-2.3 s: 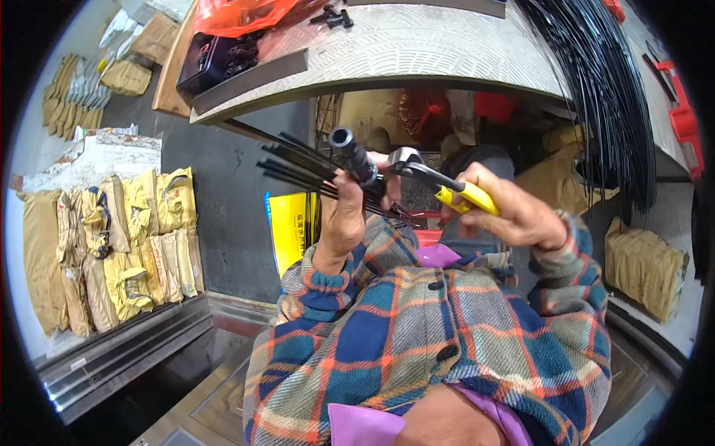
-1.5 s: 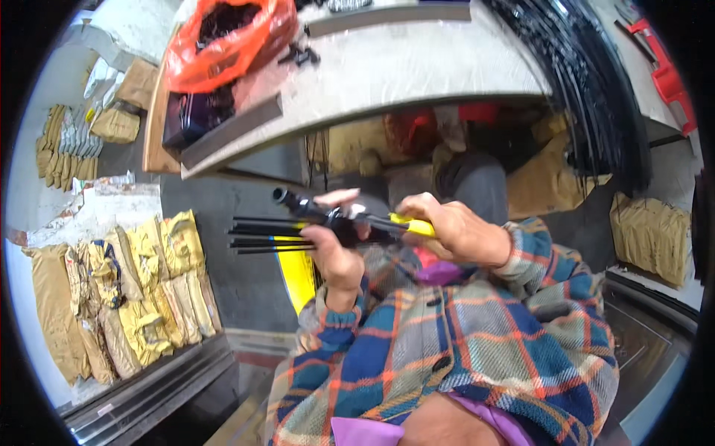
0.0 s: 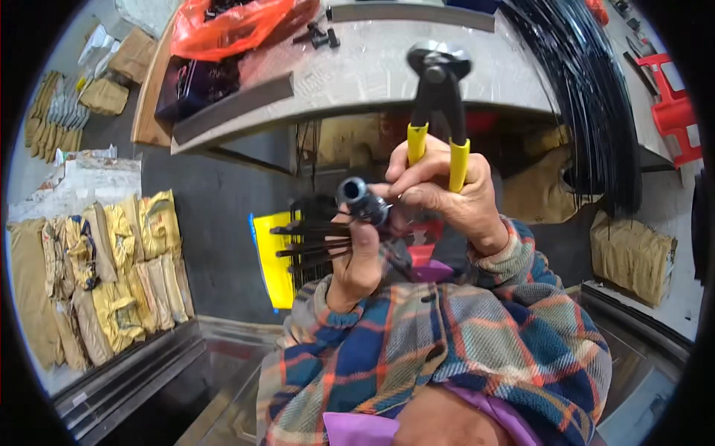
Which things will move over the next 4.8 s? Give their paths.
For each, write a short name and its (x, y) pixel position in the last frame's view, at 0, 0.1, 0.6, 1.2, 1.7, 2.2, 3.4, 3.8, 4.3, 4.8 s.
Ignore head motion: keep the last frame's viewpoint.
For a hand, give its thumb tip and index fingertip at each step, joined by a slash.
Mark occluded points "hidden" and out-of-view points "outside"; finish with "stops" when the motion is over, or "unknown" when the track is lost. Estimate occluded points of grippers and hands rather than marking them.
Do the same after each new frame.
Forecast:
yellow-handled end-cutting pliers: (438, 111) (468, 129) (487, 205) (467, 205) (440, 226) (450, 212) (448, 234) (453, 69) stops
black umbrella rib assembly with runner: (351, 223) (371, 232) (397, 244) (364, 242) (357, 241) (354, 239) (349, 243) (372, 230) (490, 191) (425, 217)
left hand: (358, 217)/(390, 186) (380, 230)/(406, 198) (404, 249)/(421, 226) (366, 246)/(396, 224) (370, 251)/(393, 212) (365, 248)/(389, 200) (354, 253)/(382, 213) (403, 239)/(397, 208) (329, 168)/(375, 169) (425, 208)/(425, 198)
right hand: (406, 192)/(401, 182) (420, 211)/(418, 202) (440, 243)/(443, 234) (406, 242)/(408, 235) (478, 217)/(476, 204) (483, 189)/(461, 158) (483, 244)/(461, 235) (449, 92)/(459, 68) (544, 217)/(502, 189) (405, 230)/(401, 208)

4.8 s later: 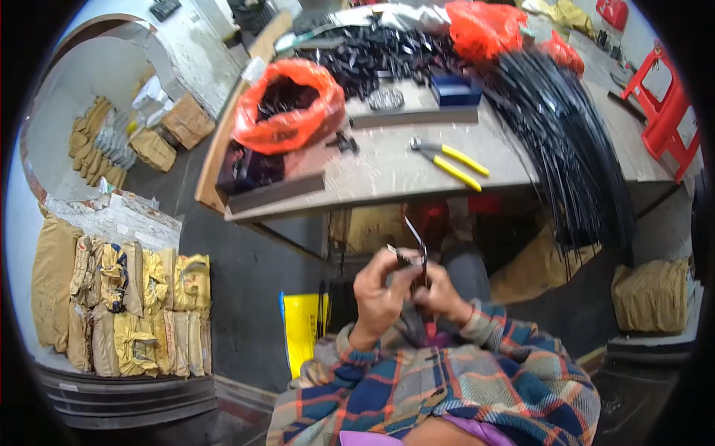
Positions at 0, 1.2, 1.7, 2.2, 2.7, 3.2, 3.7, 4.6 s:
black umbrella rib assembly with runner: (418, 279) (369, 279) (368, 260) (381, 271) (403, 236) (439, 218) (433, 213) (429, 236)
round black plastic notch cap: hidden hidden hidden hidden (399, 204) (442, 190) (432, 194) (422, 194)
left hand: (412, 268)/(412, 261) (377, 266)/(376, 259) (366, 265)/(374, 254) (379, 278)/(384, 264) (412, 226)/(401, 211) (452, 213)/(444, 201) (444, 207)/(436, 192) (421, 206)/(411, 187)
right hand: (405, 293)/(402, 275) (363, 183)/(361, 190) (288, 169)/(283, 161) (298, 162)/(301, 154) (403, 199)/(399, 200) (447, 186)/(443, 188) (434, 196)/(441, 183) (432, 195)/(426, 184)

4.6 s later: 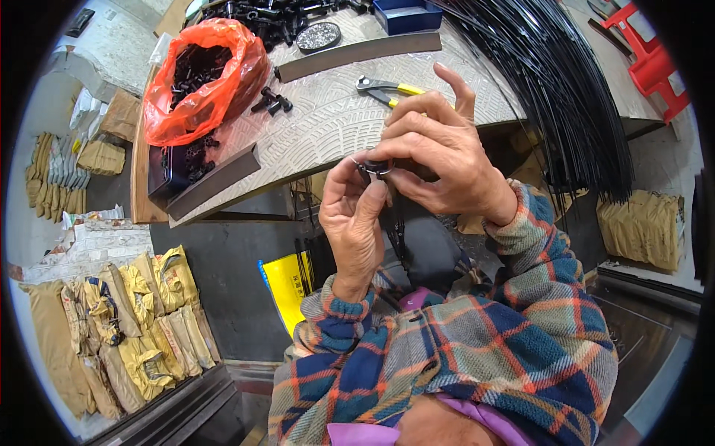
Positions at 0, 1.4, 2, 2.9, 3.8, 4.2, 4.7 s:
yellow-handled end-cutting pliers: (397, 95) (397, 95) (397, 95) (397, 95) (394, 98) (416, 81) (394, 246)
black umbrella rib assembly with runner: (394, 223) (370, 316) (360, 296) (342, 297) (352, 290) (340, 291) (340, 282)
round black plastic notch cap: (377, 166) (355, 311) (345, 291) (323, 300) (339, 288) (330, 284) (328, 276)
left hand: (378, 182)/(361, 156) (347, 326)/(354, 294) (342, 306)/(337, 282) (337, 311)/(318, 270) (368, 298)/(358, 274) (333, 302)/(357, 271) (321, 295)/(354, 263)
right hand: (391, 165)/(380, 157) (381, 321)/(371, 298) (361, 298)/(363, 273) (359, 281)/(348, 275) (403, 117)/(415, 104) (419, 102)/(426, 104) (408, 206)/(373, 205)

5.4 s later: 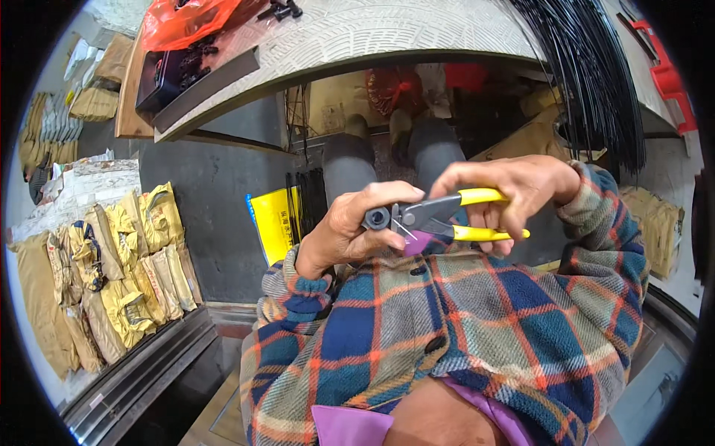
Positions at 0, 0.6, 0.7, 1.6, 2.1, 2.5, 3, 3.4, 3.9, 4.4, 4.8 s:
yellow-handled end-cutting pliers: (456, 215) (472, 171) (472, 181) (466, 228) (423, 171) (409, 172) outside outside outside (395, 94) (436, 130)
black umbrella rib assembly with runner: (384, 223) (388, 203) (386, 201) (385, 226) (363, 195) (354, 183) (348, 182) (330, 162) (316, 161) (336, 183) (372, 211)
round black plastic notch cap: (377, 219) (379, 198) (379, 196) (378, 221) (355, 189) (345, 177) (342, 175) (329, 156) (313, 153) (318, 169) (357, 199)
left hand: (407, 262)/(414, 193) (427, 231)/(407, 153) (425, 231)/(406, 153) (404, 264)/(427, 206) (394, 212)/(379, 158) (340, 186)/(370, 152) (331, 185)/(365, 147) (319, 166)/(353, 138) (295, 165)/(340, 136) (287, 187)/(348, 154) (348, 218)/(379, 177)
right hand: (513, 252)/(443, 205) (481, 137)/(464, 135) (483, 139)/(468, 145) (511, 235)/(467, 237) (471, 175)/(453, 156) (441, 182)/(434, 167) outside outside outside (344, 166)/(348, 156) (381, 202)/(380, 185)

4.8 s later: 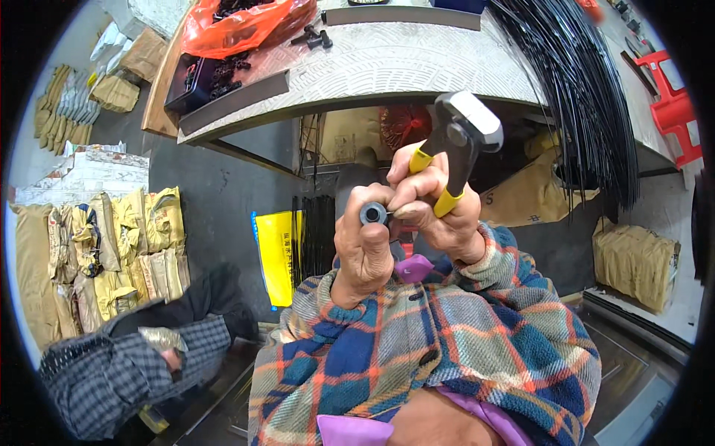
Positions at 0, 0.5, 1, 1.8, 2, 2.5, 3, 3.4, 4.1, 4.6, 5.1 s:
yellow-handled end-cutting pliers: (447, 161) (447, 176) (423, 164) (414, 197) (421, 193) (428, 221) (424, 186) (418, 178) (426, 206) (431, 194) (450, 51)
black umbrella rib assembly with runner: (384, 226) (372, 232) (364, 222) (353, 214) (359, 213) (361, 216) (358, 211) (353, 210) (353, 214) (351, 215) (185, 271)
round black plastic notch cap: (373, 215) (361, 221) (353, 211) (344, 205) (351, 203) (352, 208) (350, 203) (344, 203) (344, 206) (343, 207) hidden
left hand: (366, 228)/(392, 199) (348, 241)/(381, 204) (343, 227)/(371, 198) (336, 219)/(366, 197) (340, 217)/(371, 195) (349, 221)/(381, 197) (345, 214)/(375, 192) (340, 214)/(367, 189) (331, 215)/(379, 192) (327, 219)/(357, 179) (170, 305)/(160, 265)
right hand: (394, 219)/(394, 204) (379, 218)/(383, 209) (369, 212)/(372, 197) (446, 198)/(435, 184) (450, 187)/(427, 158) (471, 250)/(438, 231) (455, 177)/(427, 144) (453, 172)/(427, 142) (463, 217)/(443, 201) (454, 209)/(445, 186) (474, 73)/(472, 52)

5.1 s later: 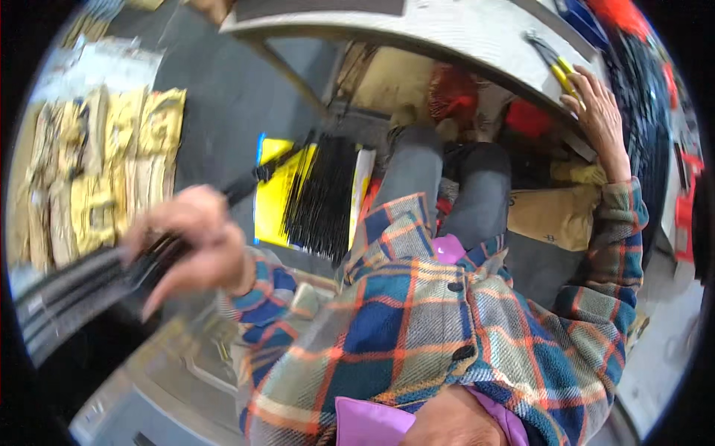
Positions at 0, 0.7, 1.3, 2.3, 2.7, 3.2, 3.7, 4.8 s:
bunch of thin black umbrella ribs: hidden hidden hidden hidden hidden hidden (604, 30) (606, 80)
left hand: (175, 263)/(166, 198) (206, 356)/(142, 344) (605, 209)/(622, 187) (634, 151)/(643, 121) (589, 217)/(605, 207) unknown
right hand: (566, 95)/(571, 76) (620, 109)/(639, 114) (649, 98)/(655, 109) unknown

